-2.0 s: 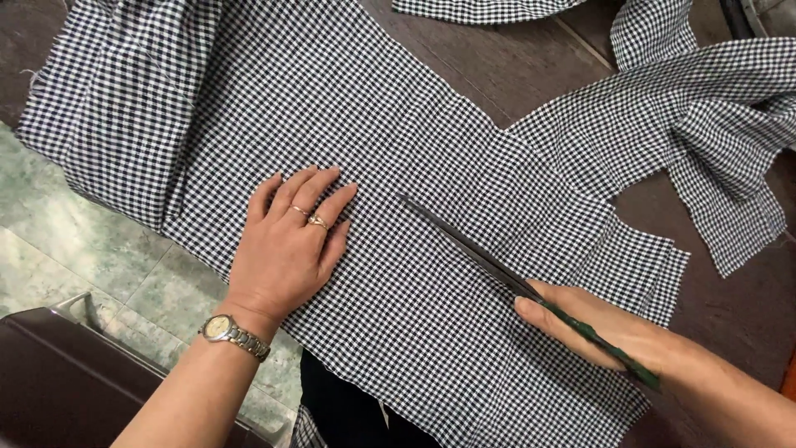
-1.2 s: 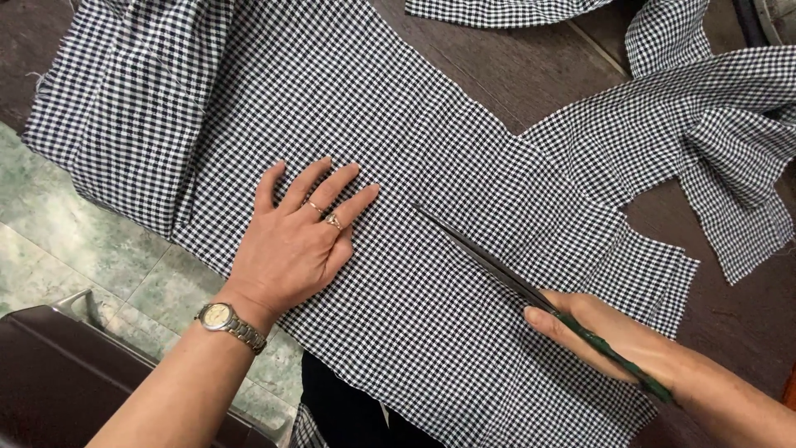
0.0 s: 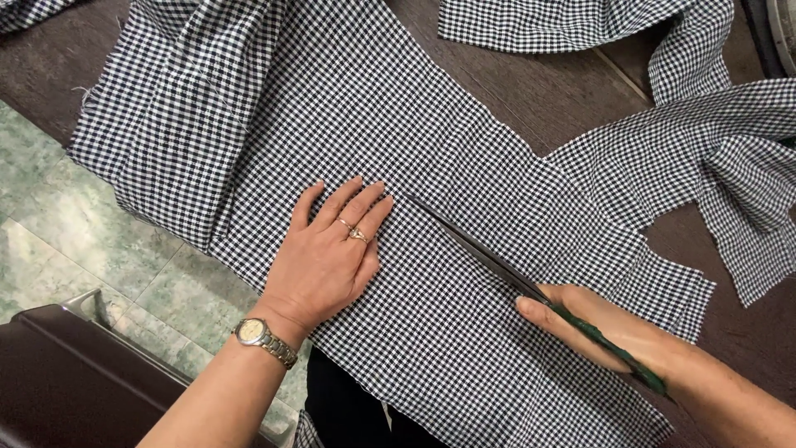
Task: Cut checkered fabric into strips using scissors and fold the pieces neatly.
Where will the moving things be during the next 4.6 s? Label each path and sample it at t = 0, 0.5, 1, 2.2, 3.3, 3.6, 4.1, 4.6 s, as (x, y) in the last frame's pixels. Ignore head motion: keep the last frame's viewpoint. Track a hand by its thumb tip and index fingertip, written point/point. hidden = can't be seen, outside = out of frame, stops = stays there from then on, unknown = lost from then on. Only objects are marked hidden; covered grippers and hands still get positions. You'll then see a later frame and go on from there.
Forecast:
green-handled scissors: (532, 292) (507, 264) (502, 262) (473, 237) (441, 212) (450, 219) (491, 248) (541, 271)
wide checkered fabric piece: (404, 249) (388, 228) (379, 223) (360, 211) (358, 209) (360, 213) (369, 217) (369, 219)
left hand: (379, 243)/(392, 197) (339, 201)/(357, 158) (336, 201)/(355, 156) (327, 192)/(332, 160) (330, 184)/(313, 133) (326, 188)/(318, 138) (349, 217)/(332, 164) (141, 151)/(103, 138)
right hand: (514, 304)/(551, 331) (487, 278)/(516, 305) (482, 275)/(516, 306) (452, 250)/(491, 279) (416, 222)/(446, 250) (424, 222)/(447, 258) (482, 272)/(506, 258) (530, 297)/(557, 287)

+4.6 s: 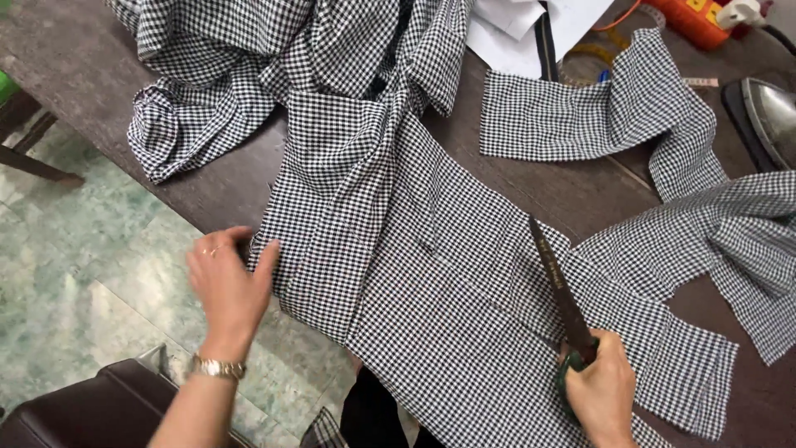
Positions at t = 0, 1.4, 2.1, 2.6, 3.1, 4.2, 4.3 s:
green-handled scissors: (572, 326) outside (671, 365) (699, 422) (662, 400) (616, 385) (615, 384)
wide checkered fabric piece: (429, 286) (466, 312) (468, 308) (477, 313) (482, 309) (466, 312) (465, 311)
left hand: (271, 242)/(245, 233) (235, 218)/(268, 207) (279, 219)/(250, 187) (385, 259)/(376, 233) (393, 263)/(375, 232) stops
right hand: (564, 349)/(588, 340) outside (656, 391)/(657, 348) (698, 443)/outside (660, 418)/(658, 430) (611, 401)/(617, 420) (611, 401)/(618, 418)

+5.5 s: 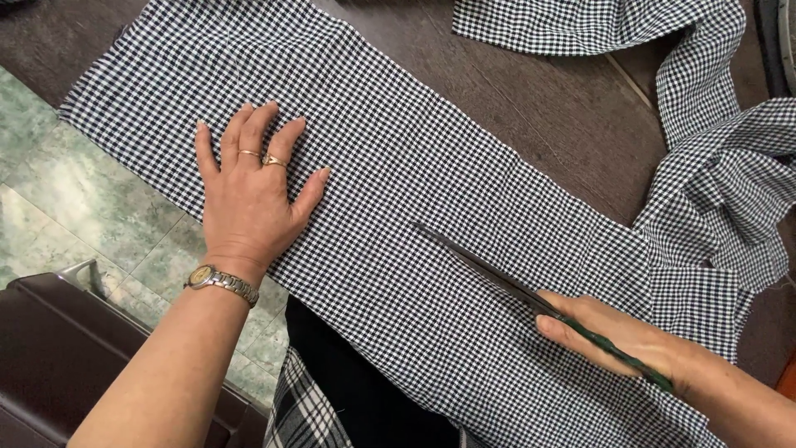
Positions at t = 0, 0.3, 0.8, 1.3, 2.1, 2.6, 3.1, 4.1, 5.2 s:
green-handled scissors: (541, 305) (543, 305) (543, 302) (518, 286) (489, 267) (486, 262) (472, 254) (453, 244) (416, 223)
wide checkered fabric piece: (410, 243) (409, 243) (406, 243) (407, 251) (403, 245) (405, 254) (405, 253) (388, 248) (382, 250)
left hand: (326, 169)/(299, 123) (327, 169)/(301, 122) (326, 167)/(299, 121) (324, 167)/(299, 122) (313, 161)/(297, 119) (312, 159)/(296, 117) (265, 134)/(255, 94) (241, 116)/(224, 74) (226, 110)/(216, 73)
right hand: (534, 321)/(512, 328) (532, 320)/(556, 339) (531, 317)/(530, 337) (504, 300)/(522, 321) (476, 283)/(485, 309) (469, 278)/(497, 297) (459, 273)/(472, 297) (436, 260)/(458, 283) (395, 235)/(429, 253)

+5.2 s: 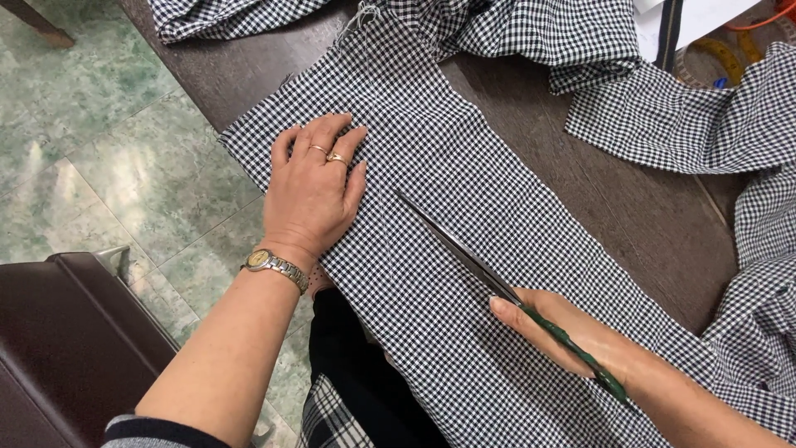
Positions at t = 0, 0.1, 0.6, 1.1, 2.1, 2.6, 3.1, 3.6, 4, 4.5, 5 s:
green-handled scissors: (510, 296) (509, 295) (505, 287) (487, 273) (458, 250) (462, 250) (447, 240) (423, 225) (424, 226) (423, 227) (401, 202)
wide checkered fabric piece: (479, 317) (480, 318) (474, 320) (464, 319) (448, 317) (448, 318) (445, 318) (438, 321) (435, 321) stops
left hand: (364, 163)/(363, 130) (364, 163)/(363, 130) (347, 156)/(348, 120) (335, 158)/(344, 116) (321, 154)/(308, 110) (322, 155)/(309, 110) (308, 152)/(288, 111) (306, 154)/(278, 107) stops
right hand: (488, 304)/(519, 328) (487, 304)/(521, 327) (486, 299)/(512, 324) (466, 283)/(498, 306) (432, 257)/(471, 282) (437, 261)/(471, 281) (425, 253)/(472, 282) (401, 233)/(449, 268) (402, 232)/(450, 266) (401, 230)/(457, 269) (378, 201)/(412, 254)

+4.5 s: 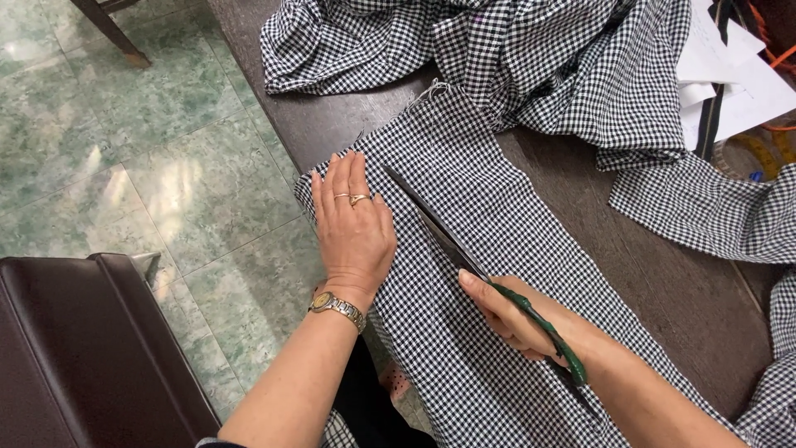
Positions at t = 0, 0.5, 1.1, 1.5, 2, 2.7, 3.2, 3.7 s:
green-handled scissors: (479, 276) (459, 250) (467, 282) (472, 291) (469, 280) (465, 268) (463, 269) (456, 266)
wide checkered fabric piece: (479, 367) (474, 367) (456, 362) (444, 354) stops
left hand: (377, 196)/(359, 154) (378, 198)/(356, 154) (388, 219)/(368, 178) (414, 140)/(379, 132) (342, 162)/(340, 159) (344, 208)/(338, 174) stops
right hand: (458, 276)/(508, 320) (440, 247)/(463, 299) (440, 284)/(466, 314) (444, 286)/(468, 294) (443, 289)/(482, 321) (440, 279)/(482, 307) (438, 279)/(479, 302) (433, 274)/(480, 310)

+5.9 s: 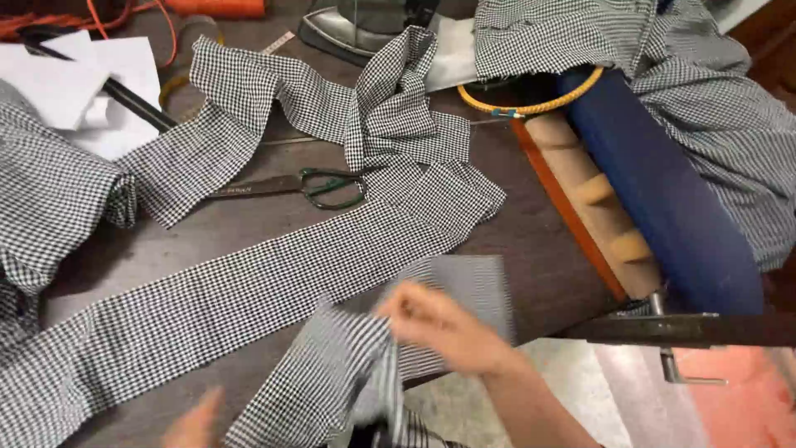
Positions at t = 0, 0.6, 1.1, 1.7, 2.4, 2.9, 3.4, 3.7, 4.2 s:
wide checkered fabric piece: (348, 367) (467, 305) (716, 89) (636, 132) stops
long straight checkered strip: (230, 299) (230, 299) (261, 295) (271, 294) (267, 328) (267, 326) (216, 357) (256, 338) (256, 338)
left hand: (235, 438)/(220, 385) (426, 330)/(418, 281) unknown
right hand: (388, 324)/(383, 327) (540, 306)/(571, 258) outside (584, 109)/(588, 85) (467, 243)/(466, 238) (447, 242)/(451, 243) (430, 205)/(433, 209) (408, 203)/(417, 200) (409, 214)/(417, 206)

